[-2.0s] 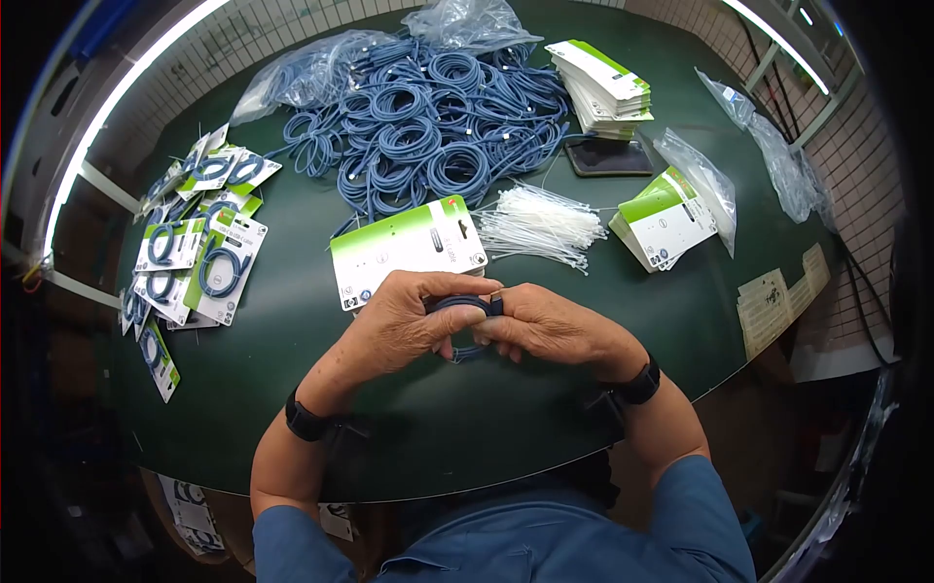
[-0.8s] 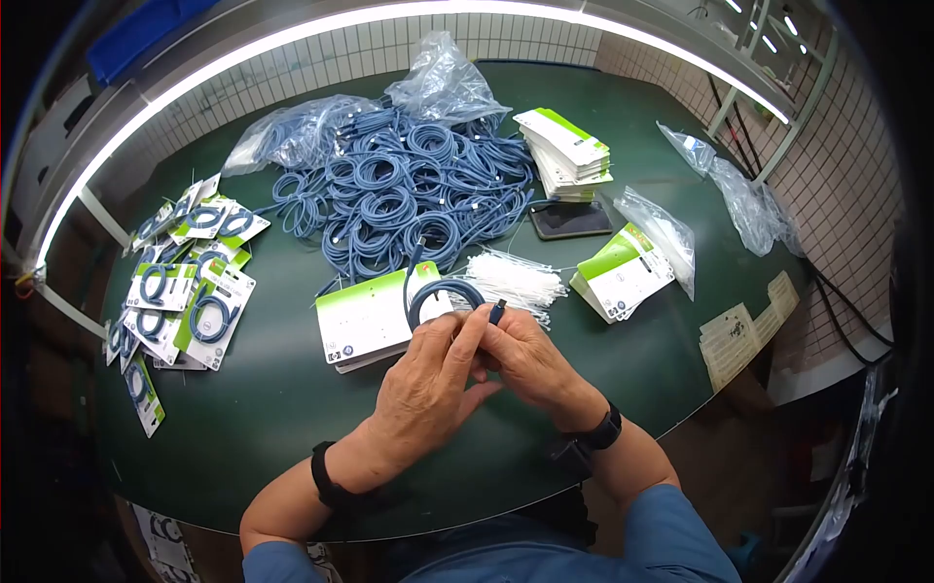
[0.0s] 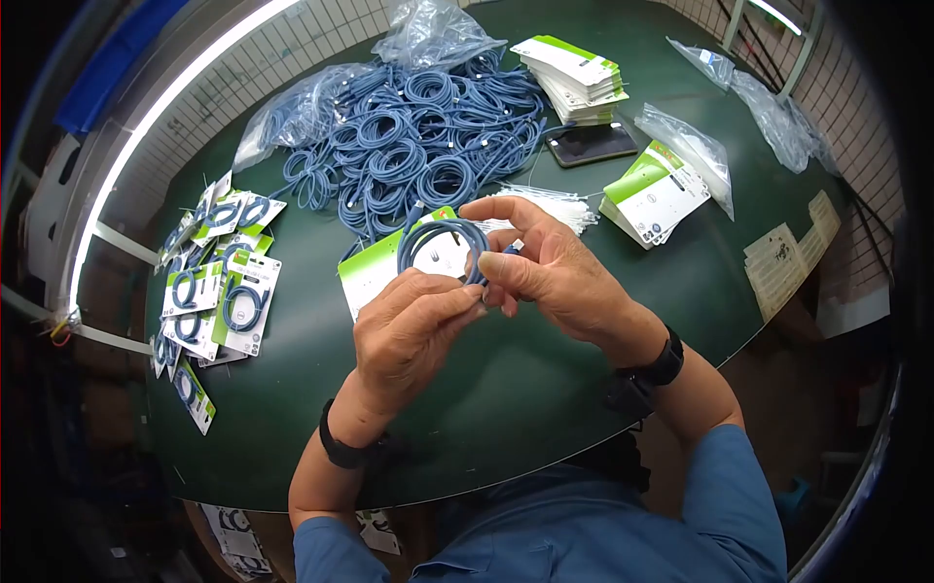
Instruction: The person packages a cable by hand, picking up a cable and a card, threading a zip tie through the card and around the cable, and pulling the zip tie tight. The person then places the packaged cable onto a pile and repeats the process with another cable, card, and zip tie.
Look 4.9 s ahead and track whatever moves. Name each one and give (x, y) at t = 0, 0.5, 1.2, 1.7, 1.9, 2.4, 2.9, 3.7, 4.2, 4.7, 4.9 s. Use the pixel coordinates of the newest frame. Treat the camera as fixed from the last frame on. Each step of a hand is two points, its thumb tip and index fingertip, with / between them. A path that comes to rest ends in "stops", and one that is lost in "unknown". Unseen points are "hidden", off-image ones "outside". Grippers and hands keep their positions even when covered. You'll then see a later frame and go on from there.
coiled blue cable: (442, 258) (453, 261) (483, 281) (480, 280) (478, 278) (488, 241) (494, 216) (474, 259) (468, 323) (468, 279) (463, 283)
green and white packaging card: (404, 262) (404, 262) (404, 262) (404, 262) (404, 262) (408, 261) (404, 249) (468, 315) (463, 348) (463, 299) (467, 299)
left hand: (478, 310)/(473, 294) (485, 315)/(486, 304) (484, 332)/(499, 314) (477, 338)/(496, 323) (477, 335)/(496, 323) (422, 308)/(400, 225) (400, 301)/(379, 229) (464, 326)/(463, 317) (442, 371)/(463, 354) (456, 331)/(472, 302) (466, 334)/(477, 300)
right hand: (479, 265)/(465, 214) (493, 300)/(483, 280) (516, 328)/(501, 296) (512, 333)/(496, 307) (513, 329)/(495, 306) (503, 283)/(503, 260) (508, 260)/(507, 239) (479, 303)/(480, 285) (495, 368)/(482, 357) (494, 330)/(486, 305) (486, 332)/(475, 309)

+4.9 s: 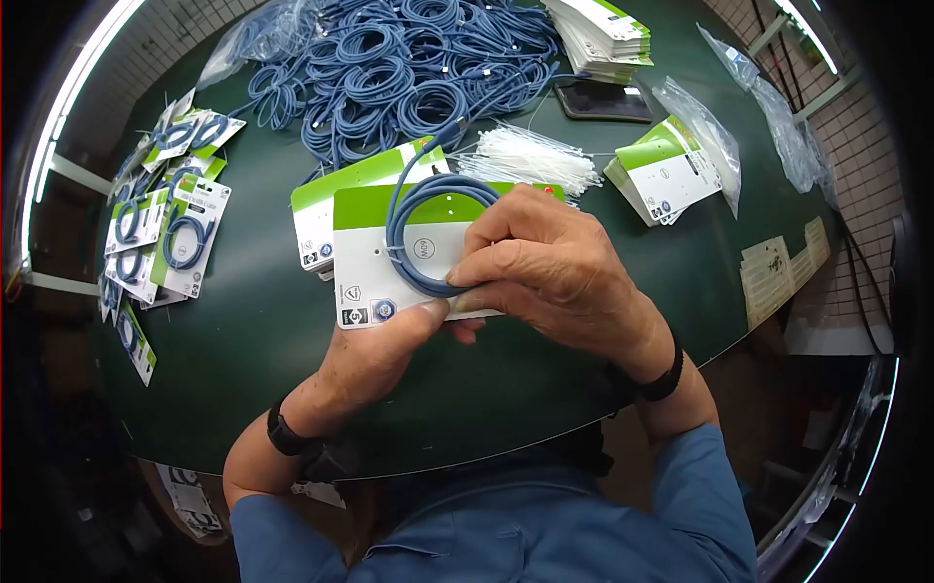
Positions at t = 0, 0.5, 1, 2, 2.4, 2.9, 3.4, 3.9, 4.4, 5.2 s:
coiled blue cable: (448, 235) (423, 251) (431, 253) (321, 183) (318, 187) (359, 205) (368, 209) (408, 266) (569, 412) (580, 439)
green and white packaging card: (447, 252) (412, 265) (416, 267) (343, 192) (332, 191) (372, 205) (384, 207) (402, 258) (491, 368) (482, 396)
white zip tie: hidden hidden hidden hidden hidden hidden hidden (573, 152) (545, 243) (543, 336)
left hand: (444, 301)/(460, 256) (424, 268)/(427, 259) (418, 257)/(418, 245) (316, 192)/(317, 185) (305, 196)/(307, 191) (344, 208)/(347, 204) (355, 207)/(351, 199) (389, 275)/(381, 249) (456, 372)/(480, 342) (464, 400)/(493, 380)
right hand: (470, 301)/(462, 273) (443, 319)/(433, 294) (446, 318)/(442, 292) (533, 195)/(535, 183) (525, 190)/(529, 188) (540, 178)/(541, 176) (545, 185)/(544, 179) (559, 166)/(555, 161) (536, 223)/(532, 213) (491, 362)/(496, 345)

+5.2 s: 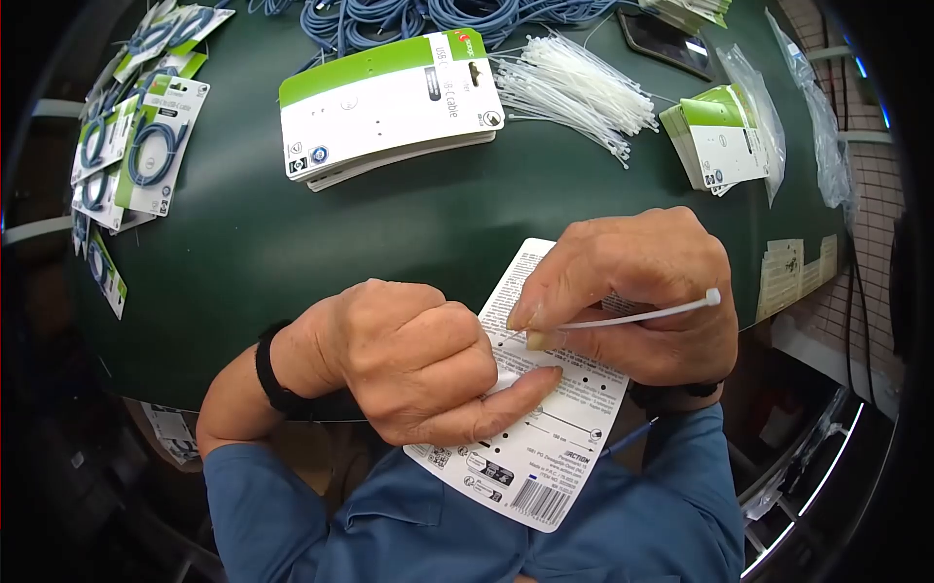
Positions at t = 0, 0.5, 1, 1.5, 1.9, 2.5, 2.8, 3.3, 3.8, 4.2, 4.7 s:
coiled blue cable: (622, 442) (622, 442) (627, 444) (622, 441) (571, 373) outside outside outside (495, 22) (480, 6) (523, 37)
green and white packaging card: (525, 386) (524, 389) (527, 394) (528, 394) (521, 343) outside outside outside (497, 20) outside (519, 32)
white zip tie: (613, 321) (591, 328) (566, 330) (567, 314) (568, 234) (518, 184) (490, 158) (443, 119) (477, 125) (458, 211) (522, 231)
left hand: (487, 368)/(534, 358) (484, 372)/(536, 359) (497, 372)/(541, 354) (503, 359)/(552, 348) (503, 325)/(536, 290) outside outside outside (465, 42)/(433, 29) (448, 19)/(430, 15) (497, 65)/(476, 39)
right hand: (538, 338)/(553, 323) (532, 346)/(541, 331) (527, 350)/(527, 335) (547, 337)/(546, 325) (612, 201)/(602, 141) unknown

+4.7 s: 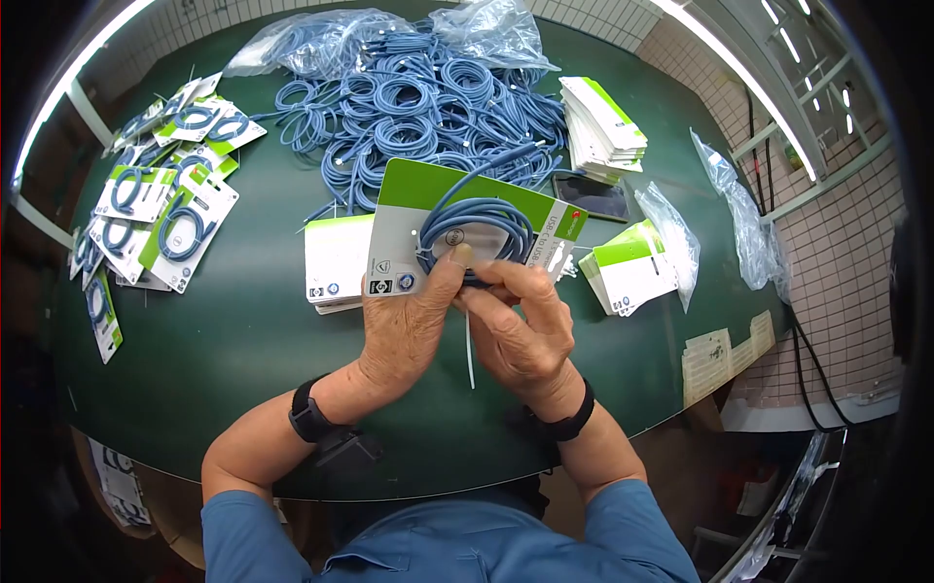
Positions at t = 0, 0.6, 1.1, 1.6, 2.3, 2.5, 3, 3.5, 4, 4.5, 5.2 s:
coiled blue cable: (476, 239) (479, 236) (481, 238) (476, 231) (478, 230) (480, 229) (494, 245) (488, 243) (490, 244) (494, 249) (493, 251)
white zip tie: (470, 347) (473, 325) (465, 351) (464, 351) (468, 352) (473, 352) (518, 252) (505, 250) (486, 294) (489, 300) (480, 304)
left hand: (461, 257)/(452, 237) (457, 249)/(455, 240) (456, 250)/(439, 227) (455, 244)/(447, 226) (456, 247)/(444, 212) (456, 251)/(439, 210) (477, 272)/(474, 250) (470, 269)/(479, 244) (465, 266)/(469, 242) (474, 273)/(472, 254) (470, 276)/(473, 237)
right hand: (466, 295)/(468, 292) (470, 286)/(475, 283) (464, 313)/(466, 304) (456, 319)/(463, 316) (455, 321)/(463, 321) (454, 319)/(467, 320) (500, 273)/(520, 268) (495, 273)/(494, 260) (487, 312)/(475, 308) (493, 325)/(492, 316) (486, 321)/(485, 314)

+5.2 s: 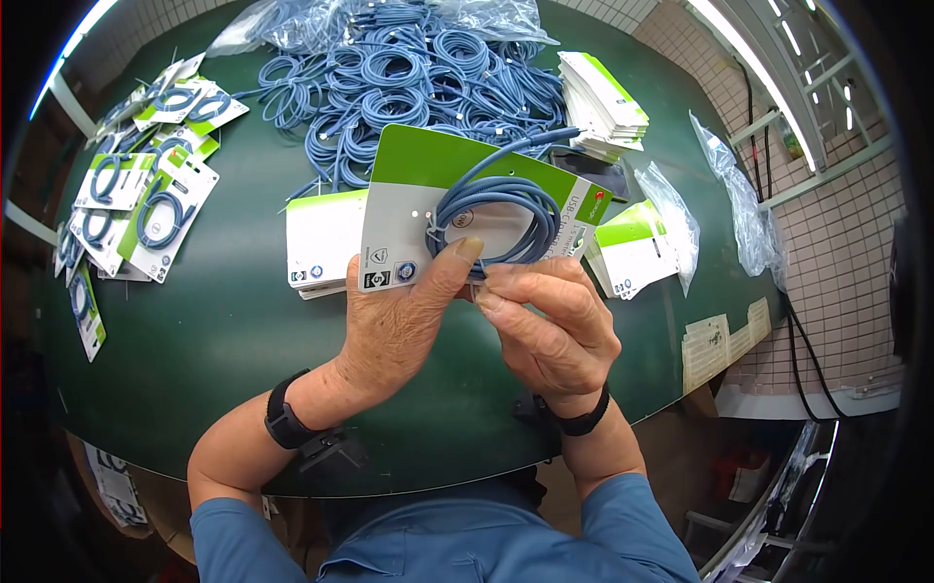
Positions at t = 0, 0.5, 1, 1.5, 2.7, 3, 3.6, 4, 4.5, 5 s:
coiled blue cable: (493, 227) (495, 228) (499, 229) (482, 213) (525, 282) (523, 286) (498, 306) (456, 228) (450, 277) (450, 327)
green and white packaging card: (483, 216) (487, 224) (494, 223) (479, 202) (521, 274) (522, 275) (511, 293) (480, 224) (474, 264) (446, 309)
white zip tie: (479, 287) (489, 274) (484, 290) (467, 266) (494, 316) (511, 299) (545, 263) hidden hidden hidden
left hand: (467, 256)/(470, 211) (450, 276)/(481, 238) (475, 282)/(478, 224) (457, 236)/(462, 202) (504, 291)/(495, 239) (505, 295)/(499, 254) (491, 300)/(489, 254) (459, 249)/(436, 205) (399, 254)/(428, 161) (406, 308)/(446, 255)
right hand: (485, 306)/(485, 299) (504, 268)/(506, 267) (495, 282)/(494, 273) (609, 234)/(631, 222) (534, 325)/(525, 274) (502, 302)/(503, 260) (561, 246)/(562, 258) (576, 234)/(568, 217) (518, 268)/(522, 250) (479, 333)/(487, 297)

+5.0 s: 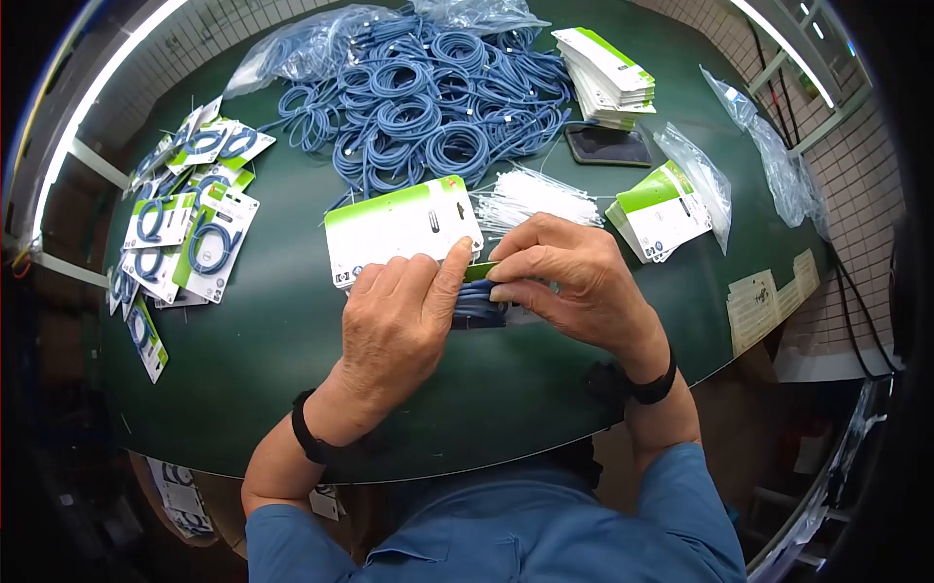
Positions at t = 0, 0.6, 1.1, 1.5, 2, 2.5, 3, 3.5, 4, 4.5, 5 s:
coiled blue cable: (473, 300) (477, 310) (480, 306) (481, 304) (474, 314) (477, 311) (485, 325) (496, 340) (499, 337) (529, 320) (518, 323)
green and white packaging card: (467, 284) (477, 290) (483, 295) (477, 289) (471, 300) (473, 297) (488, 312) (499, 330) (500, 327) (531, 309) (520, 313)
white zip tie: hidden hidden (476, 266) (481, 274) (475, 283) (477, 283) (482, 288) (492, 303) (503, 300) (538, 283) (522, 285)
white zip tie: hidden hidden hidden hidden hidden hidden hidden hidden hidden (562, 170) (549, 241)
left hand: (434, 290)/(461, 236) (446, 301)/(471, 256) (456, 305)/(479, 268) (461, 316)/(472, 294) (454, 321)/(458, 307) (455, 319)/(461, 302) (458, 331)/(467, 317) (470, 346)/(479, 332) (470, 344)/(482, 330) (498, 324)/(514, 311) (491, 329)/(502, 315)
right hand: (501, 304)/(501, 268) (490, 328)/(495, 291) (487, 314)/(496, 290) (490, 313)/(499, 291) (486, 324)/(495, 301) (487, 321)/(497, 300) (550, 231)/(563, 216) (505, 242)/(513, 233) (517, 222)/(521, 210) (553, 187)/(548, 197) (547, 206)/(541, 209)

